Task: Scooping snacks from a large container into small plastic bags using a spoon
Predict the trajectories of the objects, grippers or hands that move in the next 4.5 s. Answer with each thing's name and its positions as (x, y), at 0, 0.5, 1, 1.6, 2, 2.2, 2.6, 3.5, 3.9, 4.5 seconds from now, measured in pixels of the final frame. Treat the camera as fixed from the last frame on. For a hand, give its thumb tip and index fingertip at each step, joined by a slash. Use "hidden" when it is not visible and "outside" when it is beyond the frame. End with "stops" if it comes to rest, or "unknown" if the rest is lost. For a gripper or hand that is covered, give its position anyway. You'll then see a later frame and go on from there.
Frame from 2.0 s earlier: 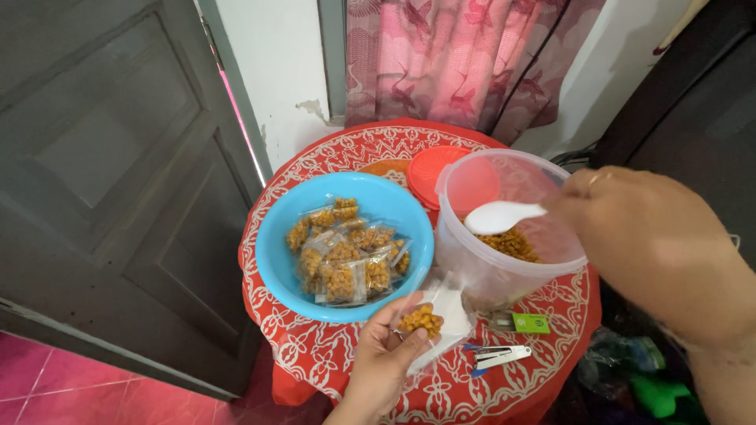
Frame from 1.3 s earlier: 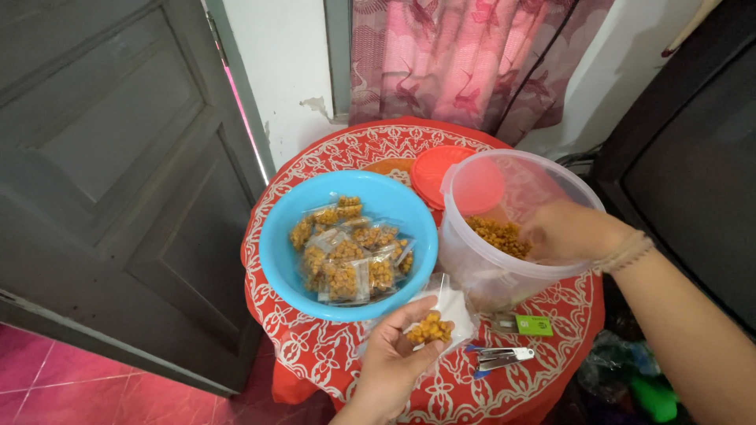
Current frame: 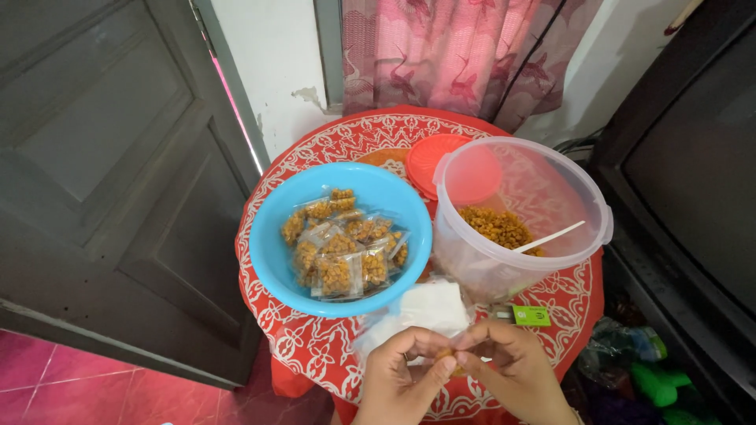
small plastic bag of snacks: (449, 360) (448, 370) (452, 367) (448, 365) (450, 370) (449, 370) (449, 377) (454, 394) (452, 388) (451, 384)
left hand: (455, 359)/(451, 347) (448, 350)/(444, 357) (446, 353)/(444, 353) (440, 351)/(441, 348) (450, 357)/(448, 353) (449, 353)/(444, 354) (438, 354)/(441, 352) (438, 359)/(444, 359) stops
right hand: (456, 355)/(456, 351) (456, 353)/(461, 362) (459, 350)/(462, 355) (457, 354)/(461, 356) (455, 359)/(463, 359) (459, 352)/(461, 352) (463, 344)/(461, 341) (476, 356)/(470, 355) (476, 358)/(471, 356) (466, 362)/(464, 350)

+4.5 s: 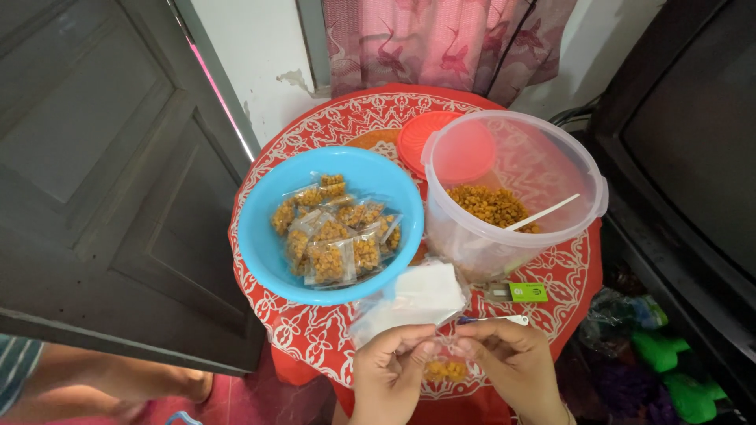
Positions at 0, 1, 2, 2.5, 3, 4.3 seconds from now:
left hand: (432, 344)/(432, 329) (445, 355)/(450, 349) (435, 341)/(438, 334) (442, 351)/(441, 344) (436, 347)/(442, 348) (441, 348)/(438, 343)
right hand: (461, 343)/(458, 331) (457, 356)/(454, 342) (457, 340)/(458, 329) (465, 345)/(462, 338) (485, 351)/(470, 349) (456, 358)/(457, 343)

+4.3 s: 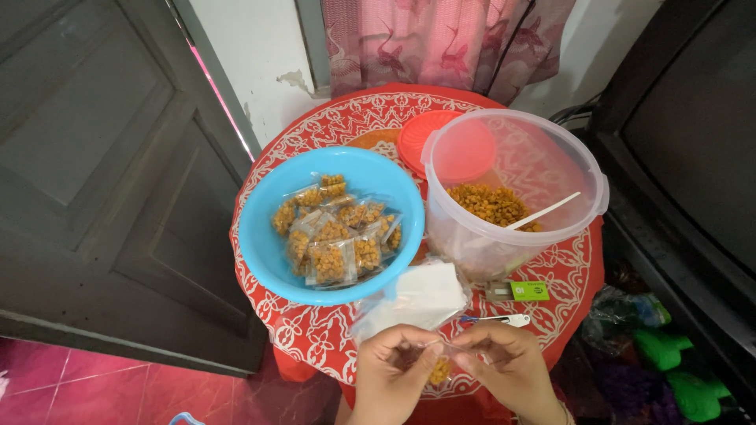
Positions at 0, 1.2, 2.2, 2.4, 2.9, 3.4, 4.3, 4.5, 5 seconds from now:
small plastic bag of snacks: (441, 368) (412, 364) (420, 368) (419, 371) (415, 368) (422, 373) (406, 361) (403, 357) (411, 354)
blue and silver stapler: (496, 320) (496, 320) (501, 333) (493, 347) (490, 344) (459, 366) (489, 339) (489, 336) (481, 339)
left hand: (441, 347)/(439, 342) (448, 365)/(442, 345) (453, 365)/(449, 349) (453, 368)/(447, 356) (443, 370)/(438, 341) (448, 367)/(442, 338) (436, 358)/(423, 330) (433, 353)/(417, 325) (441, 365)/(424, 347)
right hand: (456, 357)/(457, 342) (486, 331)/(479, 332) (475, 342)/(463, 325) (454, 349)/(453, 351) (532, 317)/(467, 348) (474, 324)/(477, 356) (547, 317)/(470, 345) (461, 336)/(450, 332) (446, 338)/(453, 338)

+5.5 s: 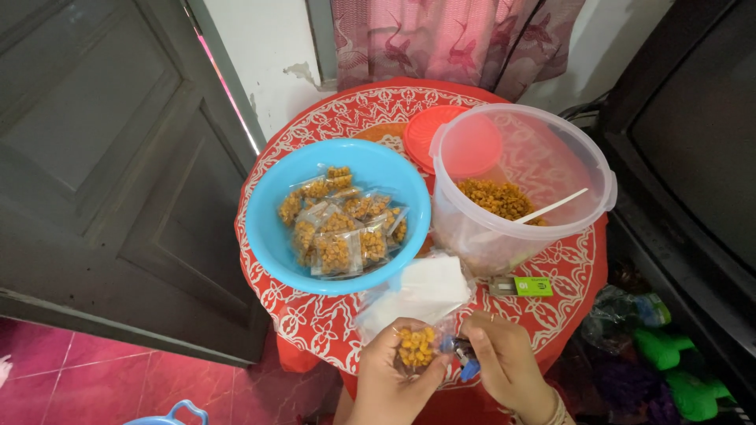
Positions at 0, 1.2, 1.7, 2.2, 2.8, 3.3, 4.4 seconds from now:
small plastic bag of snacks: (419, 347) (413, 332) (416, 342) (432, 349) (349, 264) (334, 245) hidden
blue and silver stapler: (464, 355) (490, 318) (497, 327) (478, 335) stops
stack of empty plastic bags: (419, 294) (419, 294) (419, 294) (419, 294) (419, 294) (414, 300) (408, 307)
left hand: (449, 355)/(431, 339) (414, 336)/(426, 325) (419, 347)/(436, 344) (434, 359)/(429, 361) (340, 272)/(347, 263) (303, 251)/(259, 215) (353, 247)/(325, 184)
right hand: (473, 326)/(475, 356) (499, 301)/(497, 303) (488, 306)/(497, 304) (442, 358)/(440, 357) (450, 313)/(447, 303) (427, 279)/(425, 256) (354, 221)/(341, 188)

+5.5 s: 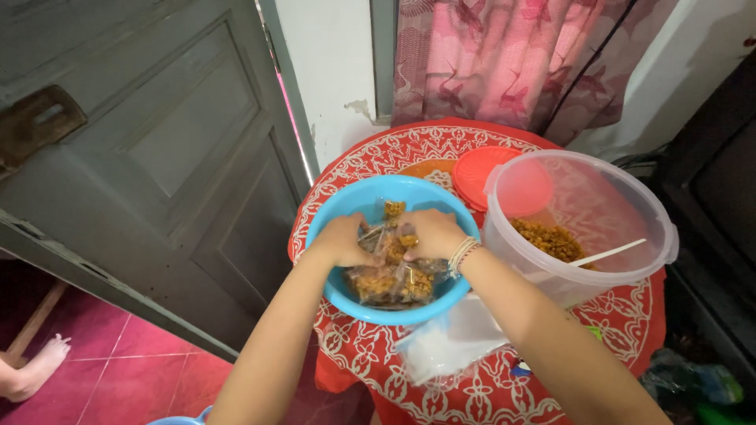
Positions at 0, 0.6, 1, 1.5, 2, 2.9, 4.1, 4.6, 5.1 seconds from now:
small empty clear plastic bag: hidden hidden hidden hidden (482, 320) (489, 378) (490, 393) (495, 409) (491, 406)
stack of empty plastic bags: (450, 340) (450, 340) (450, 340) (472, 326) (471, 325) (469, 332) stops
left hand: (380, 266)/(366, 229) (371, 259)/(377, 215) (415, 325)/(431, 315) (466, 353)/(470, 333) (462, 345)/(465, 321) (489, 362)/(477, 333) (494, 385)/(501, 373) (499, 405)/(496, 391) (495, 391)/(491, 391)
right hand: (407, 260)/(398, 224) (406, 210)/(407, 220) (478, 283)/(466, 279) (494, 353)/(488, 321) (505, 339)/(494, 330) (496, 374)/(488, 365) (500, 398)/(498, 386) (510, 404)/(498, 399) outside

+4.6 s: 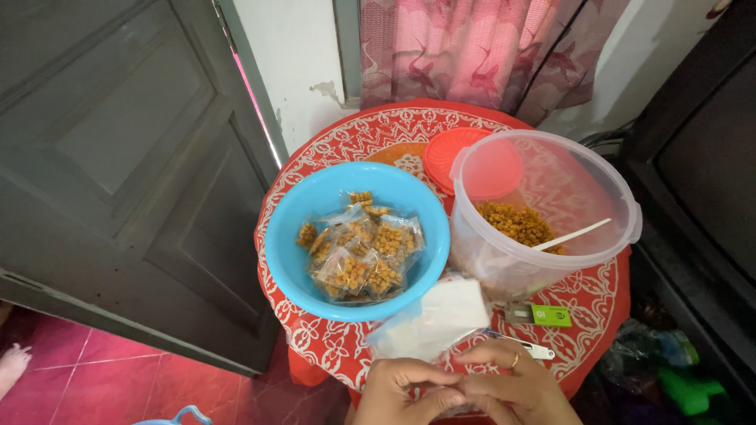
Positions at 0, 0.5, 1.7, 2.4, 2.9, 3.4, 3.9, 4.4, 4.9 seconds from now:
white plastic spoon: (555, 241) (555, 241) (478, 210) (511, 240) (523, 208) (541, 207) (553, 202) (562, 195) (560, 194)
small empty clear plastic bag: (458, 399) (454, 397) (447, 376) (455, 385) (456, 385) (464, 391) (454, 382) (460, 289) (497, 221)
left hand: (462, 395)/(460, 380) (457, 382)/(453, 382) (435, 379)/(444, 372) (444, 384)/(452, 380) (446, 390)/(447, 378) (459, 391)/(449, 383) (456, 378)/(449, 369) (455, 272)/(457, 264) (494, 214)/(496, 203)
right hand: (474, 393)/(461, 388) (485, 423)/(466, 418) (482, 203)/(472, 213) (524, 226)/(518, 240) (552, 198)/(547, 196) (585, 203)/(573, 201) (602, 196)/(589, 194) (613, 188)/(601, 191) (608, 182)/(605, 188)

